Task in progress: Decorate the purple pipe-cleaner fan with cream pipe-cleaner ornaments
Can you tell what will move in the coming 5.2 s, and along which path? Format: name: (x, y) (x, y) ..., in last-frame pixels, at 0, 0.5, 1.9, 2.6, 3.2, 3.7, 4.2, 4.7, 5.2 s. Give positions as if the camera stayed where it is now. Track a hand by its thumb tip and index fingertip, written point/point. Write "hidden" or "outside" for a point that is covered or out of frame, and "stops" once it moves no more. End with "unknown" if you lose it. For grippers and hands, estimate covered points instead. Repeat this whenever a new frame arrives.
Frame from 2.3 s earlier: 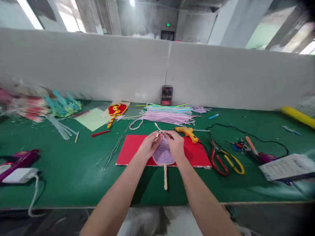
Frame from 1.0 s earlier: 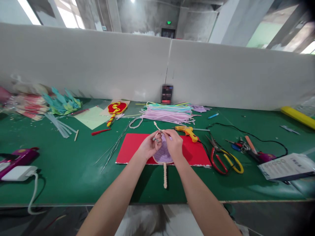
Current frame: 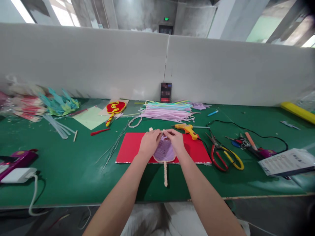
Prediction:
left hand: (162, 135)/(162, 136) (161, 132)/(161, 133) (158, 131)/(160, 133) (160, 132)/(161, 132) (156, 131)/(158, 131) (156, 130)/(158, 131) (160, 132)/(161, 134) stops

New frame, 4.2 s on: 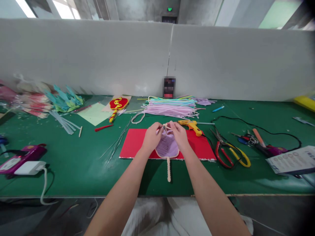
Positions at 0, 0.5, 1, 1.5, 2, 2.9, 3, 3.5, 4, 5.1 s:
left hand: (163, 128)/(164, 130) (163, 128)/(166, 129) (161, 129)/(164, 131) (161, 130)/(163, 133) (162, 130)/(163, 131) (165, 128)/(165, 126) (164, 128)/(164, 126) (161, 126)/(162, 124) (162, 126)/(162, 126) (162, 127)/(164, 127)
right hand: (171, 123)/(166, 125) (168, 125)/(167, 127) (167, 127)/(166, 128) (166, 129)/(165, 130) (165, 129)/(165, 129) (168, 125)/(168, 124) stops

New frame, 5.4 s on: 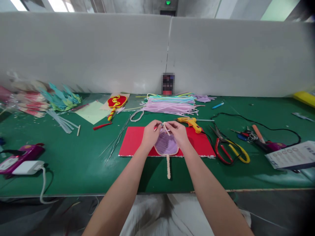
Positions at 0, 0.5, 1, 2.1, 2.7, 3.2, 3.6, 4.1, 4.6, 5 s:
cream pipe-cleaner ornament: (164, 126) (162, 122) (162, 121) (162, 121) (162, 121) (160, 123) (161, 122) (159, 122) stops
left hand: (161, 125)/(163, 125) (157, 121)/(156, 120) (163, 126)/(164, 125) (162, 124)/(163, 123) (160, 123)/(161, 122) (159, 123)/(159, 122) (161, 123)/(162, 120) (153, 120)/(157, 124) (158, 125)/(161, 124) (160, 125)/(161, 125)

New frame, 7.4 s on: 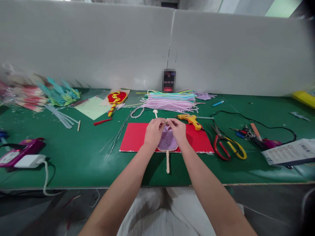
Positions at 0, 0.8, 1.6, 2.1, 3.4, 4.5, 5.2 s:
cream pipe-cleaner ornament: (161, 120) (162, 121) (163, 121) (164, 121) (164, 126) (165, 127) (163, 124)
left hand: (166, 124)/(168, 121) (166, 123)/(165, 121) (165, 123)/(167, 121) (164, 122)/(165, 121) (165, 129)/(164, 131) (163, 131)/(164, 132) (161, 124)/(162, 126)
right hand: (169, 120)/(166, 120) (168, 120)/(166, 121) (169, 119)/(166, 121) (168, 120)/(166, 122) (165, 125)/(166, 130) (164, 127)/(165, 130) (166, 121)/(164, 125)

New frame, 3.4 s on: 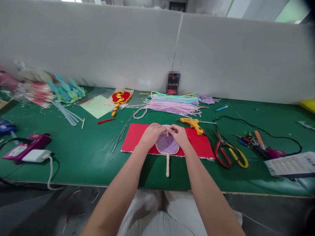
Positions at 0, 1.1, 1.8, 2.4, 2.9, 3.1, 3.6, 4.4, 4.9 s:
left hand: (166, 132)/(166, 134) (165, 134)/(165, 135) (163, 127)/(164, 129) (162, 126)/(164, 129) (164, 127)/(165, 128) (163, 126)/(164, 128) (161, 124)/(162, 128) (162, 124)/(162, 127) (163, 124)/(162, 129)
right hand: (167, 128)/(168, 133) (166, 130)/(167, 134) (168, 124)/(166, 128) (168, 124)/(167, 127) (171, 123)/(167, 126) (168, 125)/(167, 125) stops

